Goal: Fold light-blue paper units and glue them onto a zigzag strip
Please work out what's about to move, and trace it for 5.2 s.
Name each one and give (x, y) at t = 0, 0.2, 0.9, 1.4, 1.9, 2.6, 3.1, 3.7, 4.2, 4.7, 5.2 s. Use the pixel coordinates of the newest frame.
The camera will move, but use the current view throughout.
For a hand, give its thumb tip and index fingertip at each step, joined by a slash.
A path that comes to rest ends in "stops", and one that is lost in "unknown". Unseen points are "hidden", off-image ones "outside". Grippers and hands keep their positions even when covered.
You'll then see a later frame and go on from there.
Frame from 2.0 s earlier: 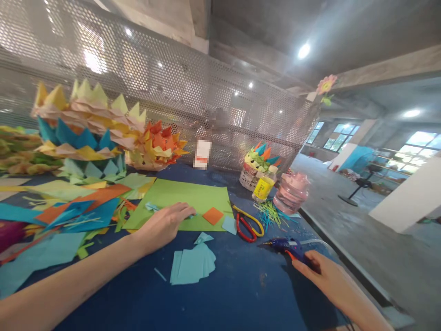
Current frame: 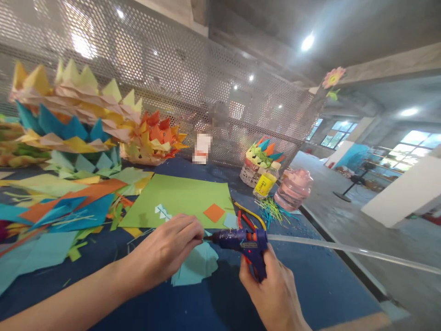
dark blue hot glue gun: (248, 245) (248, 246) (253, 246) (304, 240) (299, 248) stops
light-blue zigzag paper strip: (166, 215) (166, 214) (166, 213) (159, 210) (154, 210) (148, 213) (151, 216) (151, 216) (153, 214) stops
small folded light-blue paper unit: (205, 236) (205, 236) (205, 236) (205, 236) (205, 236) (209, 221) (202, 228) (199, 230) (199, 231) (199, 231) (203, 224)
left hand: (200, 236)/(200, 244) (200, 236)/(200, 244) (198, 234)/(200, 240) (195, 224)/(194, 232) (192, 221)/(192, 229) (190, 220)/(190, 227) (193, 224)/(192, 231) (192, 225)/(192, 234) (191, 228)/(192, 236) (193, 229)/(191, 239) (196, 229)/(207, 223)
right hand: (249, 255)/(252, 243) (250, 257)/(250, 247) (255, 259)/(253, 248) (301, 249)/(305, 254) (245, 242)/(237, 243) (216, 220)/(214, 221) (210, 229)/(207, 230) (208, 232)/(205, 236) (206, 234)/(203, 238) (206, 234)/(204, 238) (204, 236)/(202, 239)

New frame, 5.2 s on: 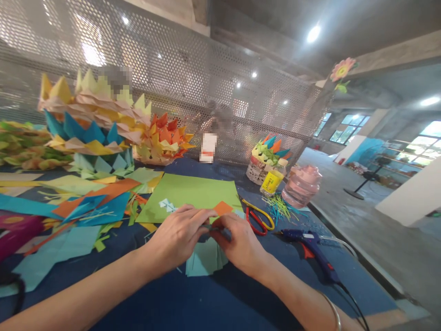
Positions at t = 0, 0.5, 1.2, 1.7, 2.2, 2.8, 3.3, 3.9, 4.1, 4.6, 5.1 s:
light-blue zigzag paper strip: (170, 207) (175, 204) (205, 214) (178, 201) (170, 202) stops
light-blue paper square: hidden hidden hidden hidden (199, 248) (205, 225) (207, 221) (214, 222) stops
left hand: (207, 224)/(217, 219) (205, 226)/(204, 240) (207, 223)/(212, 208) (208, 225)/(208, 234) (209, 260)/(207, 243) (214, 219)/(207, 227) (210, 216)/(206, 217) (215, 215)/(216, 226) (220, 229)/(218, 224) (216, 221)/(211, 233) (217, 226)/(211, 232)
right hand: (214, 231)/(213, 233) (210, 236)/(210, 240) (220, 223)/(218, 225) (220, 217)/(214, 216) (224, 220)/(219, 220) (219, 228)/(213, 217) (216, 230)/(211, 228) (220, 218)/(224, 222) (221, 219)/(227, 224) (218, 219)/(219, 220) (217, 218)/(218, 227)

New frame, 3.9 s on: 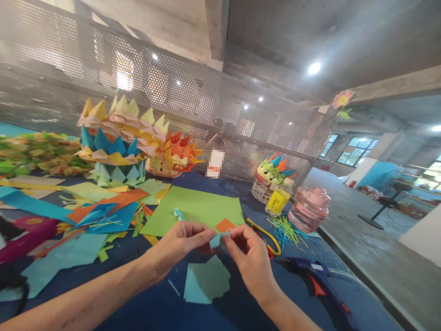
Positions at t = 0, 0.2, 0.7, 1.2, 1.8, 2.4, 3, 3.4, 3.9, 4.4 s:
left hand: (218, 232)/(219, 245) (223, 249)/(221, 243) (219, 239)/(213, 252) (220, 246)/(213, 252) (219, 244)/(214, 255) (216, 250)/(210, 258) (221, 243)/(203, 251) (221, 237)/(211, 244) (217, 233)/(216, 235) (215, 252)/(219, 248)
right hand: (223, 237)/(227, 241) (224, 238)/(230, 243) (221, 237)/(222, 239) (221, 236)/(221, 247) (220, 239)/(222, 249) (212, 249)/(217, 256) (219, 242)/(229, 253) (223, 237)/(228, 250) (223, 235)/(224, 244) (223, 246)/(219, 232)

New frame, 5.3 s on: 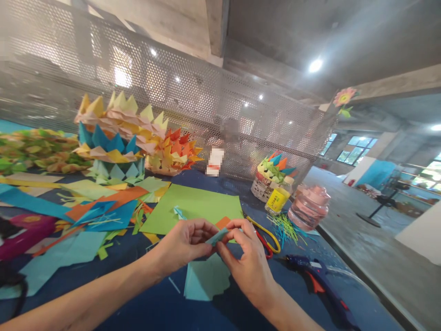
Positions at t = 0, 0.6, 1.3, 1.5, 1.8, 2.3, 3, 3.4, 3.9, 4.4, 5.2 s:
left hand: (219, 251)/(221, 237) (220, 244)/(220, 236) (223, 248)/(223, 242) (221, 243)/(217, 247) (220, 243)/(215, 248) (220, 245)/(213, 249) (214, 228)/(207, 232) (217, 234)/(211, 232) (221, 239)/(215, 234) stops
right hand: (222, 243)/(222, 244) (222, 244)/(227, 234) (223, 238)/(227, 226) (223, 240)/(224, 226) (219, 239)/(218, 249) (215, 243)/(218, 255) (224, 248)/(217, 236) (216, 249)/(214, 243) (221, 243)/(223, 248) (221, 241)/(224, 251) (220, 241)/(227, 229)

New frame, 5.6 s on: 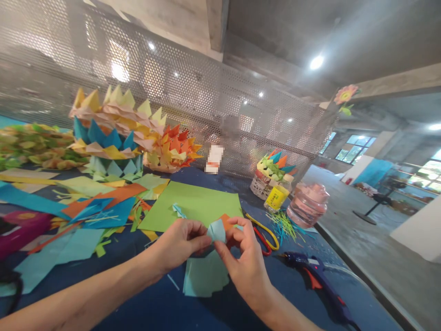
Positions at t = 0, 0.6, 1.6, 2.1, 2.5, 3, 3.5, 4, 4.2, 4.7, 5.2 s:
left hand: (220, 242)/(206, 247) (218, 229)/(211, 235) (217, 229)/(210, 239) (218, 228)/(209, 238) (220, 233)/(212, 244) (218, 245)/(215, 238) (213, 245)/(207, 228) (215, 222)/(213, 224) (214, 223)/(215, 224) (216, 234)/(212, 233) (219, 238)/(216, 235)
right hand: (217, 241)/(227, 224) (228, 242)/(216, 228) (219, 242)/(214, 239) (217, 242)/(214, 242) (218, 239)/(222, 242) (216, 239)/(225, 232) (214, 243)/(225, 226) (220, 246)/(212, 234) (218, 243)/(211, 240) (215, 248)/(208, 245) (217, 243)/(219, 244)

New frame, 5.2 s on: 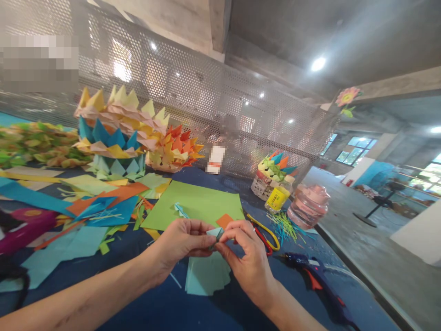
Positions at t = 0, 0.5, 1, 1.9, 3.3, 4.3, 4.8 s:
left hand: (221, 237)/(218, 234) (221, 243)/(220, 234) (224, 242)/(216, 249) (221, 235)/(214, 239) (223, 245)/(214, 249) (221, 241)/(210, 246) (219, 243)/(208, 244)
right hand: (219, 242)/(221, 243) (220, 241)/(223, 240) (222, 238)/(229, 225) (222, 240)/(219, 235) (222, 239)/(219, 236) (225, 236)/(222, 228) (219, 239)/(218, 233)

